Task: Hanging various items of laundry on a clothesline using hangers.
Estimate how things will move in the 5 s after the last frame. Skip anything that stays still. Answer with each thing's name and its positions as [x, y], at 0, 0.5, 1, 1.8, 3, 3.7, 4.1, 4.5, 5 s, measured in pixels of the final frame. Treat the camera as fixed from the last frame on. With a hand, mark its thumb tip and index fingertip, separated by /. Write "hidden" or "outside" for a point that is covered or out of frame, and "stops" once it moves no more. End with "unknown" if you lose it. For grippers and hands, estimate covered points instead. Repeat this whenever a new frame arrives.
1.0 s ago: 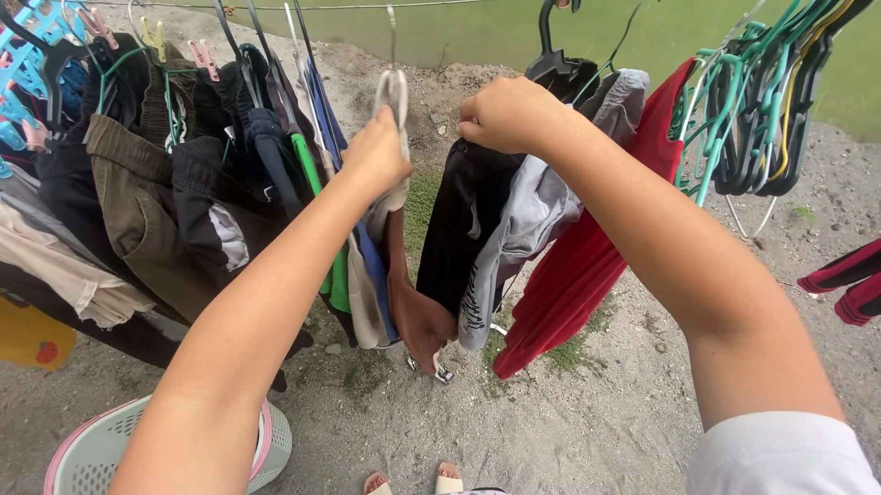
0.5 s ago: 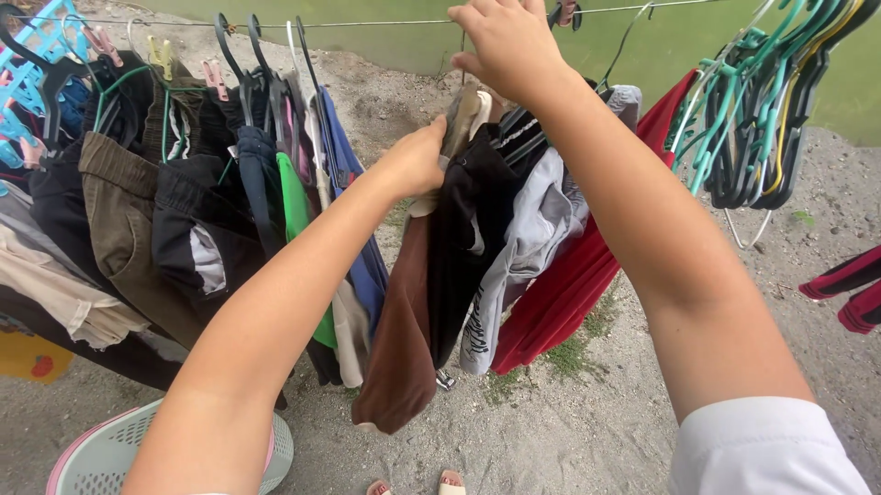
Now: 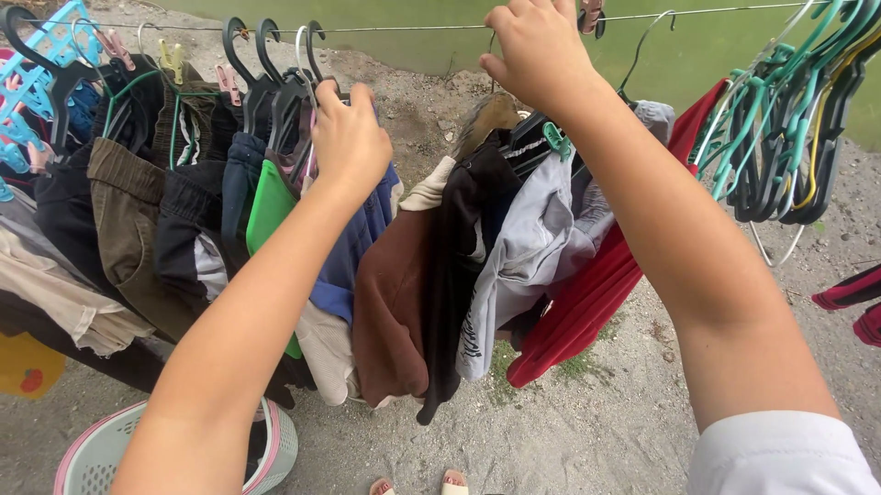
blue garment on black hanger: [355, 227] [362, 196] [400, 201] [387, 232] [343, 258] stops
beige garment on white hanger: [325, 337] [325, 337] [325, 337] [343, 243] [320, 264] stops
green and pink garment on black hanger: [273, 213] [273, 213] [273, 213] [273, 213] [288, 269] [308, 249] [306, 235] [329, 252] [329, 252]
navy shorts on black hanger: [241, 186] [241, 186] [241, 186] [241, 186] [241, 186] [241, 186] [274, 228] [279, 217] [293, 233]
left hand: [377, 133]/[362, 95] [344, 105]/[327, 75] [409, 105]/[414, 69] [337, 74]/[332, 67] [313, 115]/[309, 87] [363, 103]/[351, 86] [282, 113]/[243, 90] [284, 110]/[292, 95] [332, 124]/[338, 113]
right hand: [486, 61]/[493, 28] [519, 56]/[549, 29] [500, 59]/[515, 14] [441, 51]/[455, 23] [419, 67]/[402, 9] [391, 66]/[378, 1] [363, 74]/[351, 21] [364, 66]/[357, 23] [372, 68]/[366, 27]

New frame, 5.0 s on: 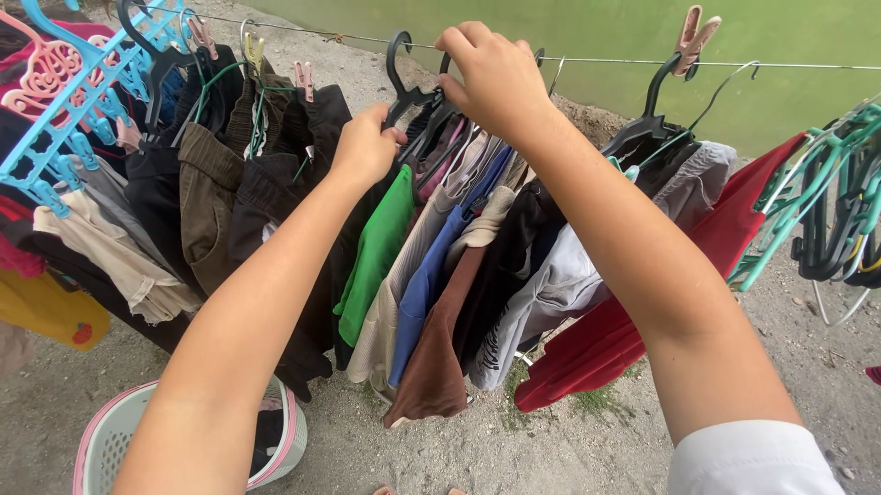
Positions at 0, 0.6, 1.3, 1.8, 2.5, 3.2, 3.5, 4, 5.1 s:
black shorts with white patch on green hanger: [266, 206] [283, 244] [305, 241] [327, 253] [333, 260] [324, 261] [314, 254] stops
olive brown shorts on hanger: [209, 193] [209, 193] [209, 193] [209, 193] [209, 193] [209, 193] [245, 252] [259, 237] [300, 237]
black pants on black hanger: [156, 193] [156, 193] [156, 193] [156, 193] [156, 193] [156, 193] [156, 193] [156, 193] [202, 227]
left hand: [391, 131]/[398, 121] [282, 126]/[243, 91] [322, 99]/[330, 94] [346, 120]/[347, 110] [364, 117]/[338, 88] [339, 133]/[331, 124] [241, 150]/[200, 104] [292, 175]/[289, 130] [196, 135]/[186, 115]
right hand: [442, 83]/[443, 45] [449, 79]/[451, 42] [446, 80]/[447, 45] [449, 85]/[448, 49] [460, 89]/[457, 7] [460, 95]/[458, 50] [370, 144]/[361, 117] [326, 82]/[305, 21] [326, 71]/[308, 21]

